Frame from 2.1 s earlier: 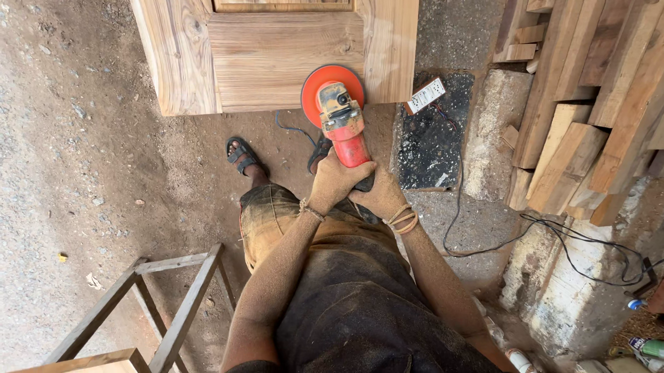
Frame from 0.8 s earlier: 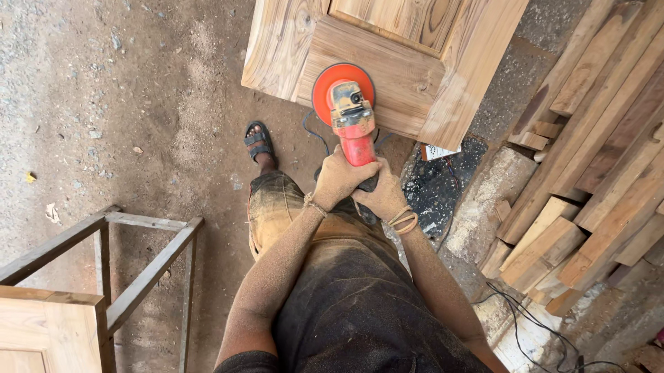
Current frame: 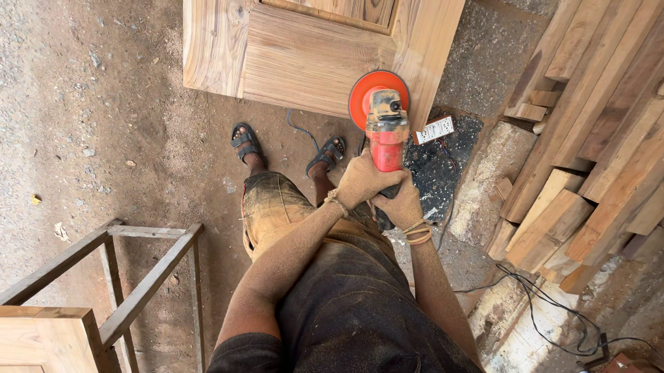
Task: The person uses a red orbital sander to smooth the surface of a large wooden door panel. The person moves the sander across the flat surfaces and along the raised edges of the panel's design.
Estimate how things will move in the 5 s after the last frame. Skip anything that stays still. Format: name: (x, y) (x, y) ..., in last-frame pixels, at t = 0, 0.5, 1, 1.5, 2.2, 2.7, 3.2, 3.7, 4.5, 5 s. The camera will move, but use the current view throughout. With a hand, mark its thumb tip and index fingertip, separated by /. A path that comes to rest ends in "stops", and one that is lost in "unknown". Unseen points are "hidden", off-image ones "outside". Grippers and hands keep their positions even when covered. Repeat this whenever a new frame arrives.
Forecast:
red orbital sander: (386, 124) (318, 92) (258, 123) (429, 142) (336, 136) (313, 134) (352, 217) (407, 164) outside (415, 92)
left hand: (406, 175)/(379, 158) (339, 136)/(311, 131) (294, 157)/(272, 153) (430, 193)/(401, 172) (355, 192)/(350, 165) (365, 164)/(326, 148) (404, 218)/(378, 213) (456, 147)/(437, 148) outside (462, 59)/(441, 72)
right hand: (372, 196)/(395, 172) (319, 163)/(338, 141) (283, 188)/(293, 149) (394, 201)/(417, 180) (316, 208)/(355, 167) (523, 246)/(533, 226) (659, 223)/(662, 205) (590, 44)/outside (618, 5)/outside (503, 71)/(448, 53)

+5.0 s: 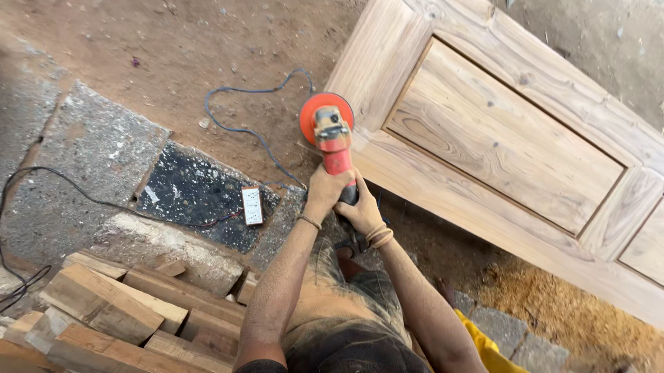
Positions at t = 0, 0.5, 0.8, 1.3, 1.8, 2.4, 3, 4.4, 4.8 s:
red orbital sander: (333, 138) (354, 158) (404, 185) (361, 167) (377, 179) (344, 167) (452, 237) (496, 271) (588, 304)
left hand: (351, 173)/(339, 165) (376, 190)/(360, 181) (420, 219)/(399, 208) (380, 200)/(363, 193) (392, 214)/(370, 205) (369, 199)/(350, 191) (462, 274)/(433, 257) (504, 305)/(477, 283) (595, 344)/(582, 330)
right hand: (333, 207)/(353, 170) (357, 220)/(374, 186) (398, 243)/(412, 214) (360, 228)/(374, 197) (368, 238)/(387, 214) (349, 227)/(365, 198) (426, 285)/(445, 270) (463, 311)/(483, 298) outside/(561, 344)

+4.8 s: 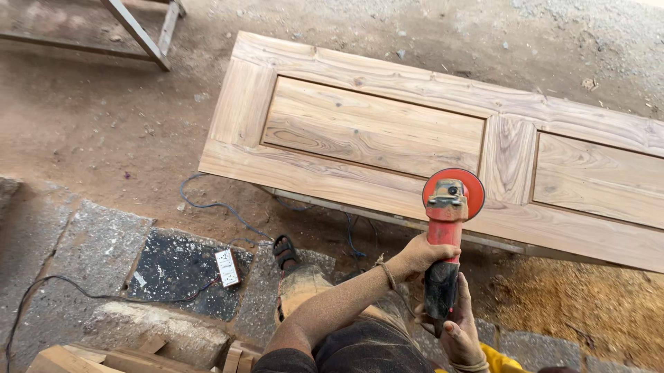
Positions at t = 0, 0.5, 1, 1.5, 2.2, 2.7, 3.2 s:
red orbital sander: (446, 220) (395, 192) (371, 209) (340, 192) (335, 205) (343, 237) (285, 282)
left hand: (458, 251)/(457, 248) (411, 231)/(413, 222) (390, 246)/(379, 228) (355, 224)/(344, 206) (351, 235)/(345, 222) (369, 275)/(365, 247) (295, 302)/(290, 267)
right hand: (446, 319)/(456, 274) (411, 285)/(424, 239) (387, 307)/(388, 257) (333, 254)/(352, 223) (352, 252)/(347, 233) (389, 279)/(361, 284) (318, 316)/(313, 290)

